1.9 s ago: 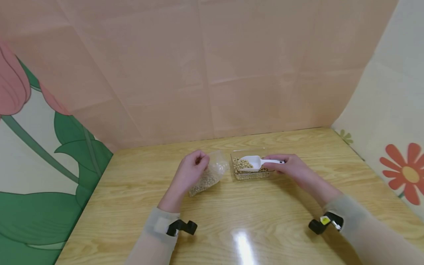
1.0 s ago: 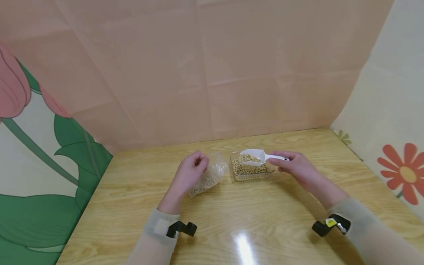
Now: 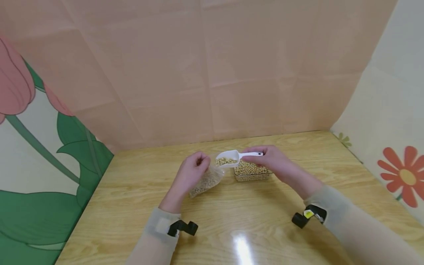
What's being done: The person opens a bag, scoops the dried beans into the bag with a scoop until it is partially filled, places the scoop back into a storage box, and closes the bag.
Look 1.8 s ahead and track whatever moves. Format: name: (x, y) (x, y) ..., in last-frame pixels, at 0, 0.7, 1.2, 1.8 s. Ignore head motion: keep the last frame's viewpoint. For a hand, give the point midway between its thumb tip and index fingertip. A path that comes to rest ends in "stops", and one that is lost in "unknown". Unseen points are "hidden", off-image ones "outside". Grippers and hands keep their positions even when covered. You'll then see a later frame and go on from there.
white plastic scoop: (235, 158) (227, 158) (225, 156) (232, 155)
right hand: (250, 157) (239, 158) (237, 155) (244, 154)

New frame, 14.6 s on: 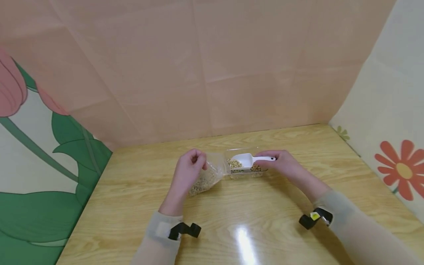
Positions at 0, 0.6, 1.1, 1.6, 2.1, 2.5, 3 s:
white plastic scoop: hidden (254, 157) (253, 155) (238, 158) (230, 154) (223, 152) (234, 149)

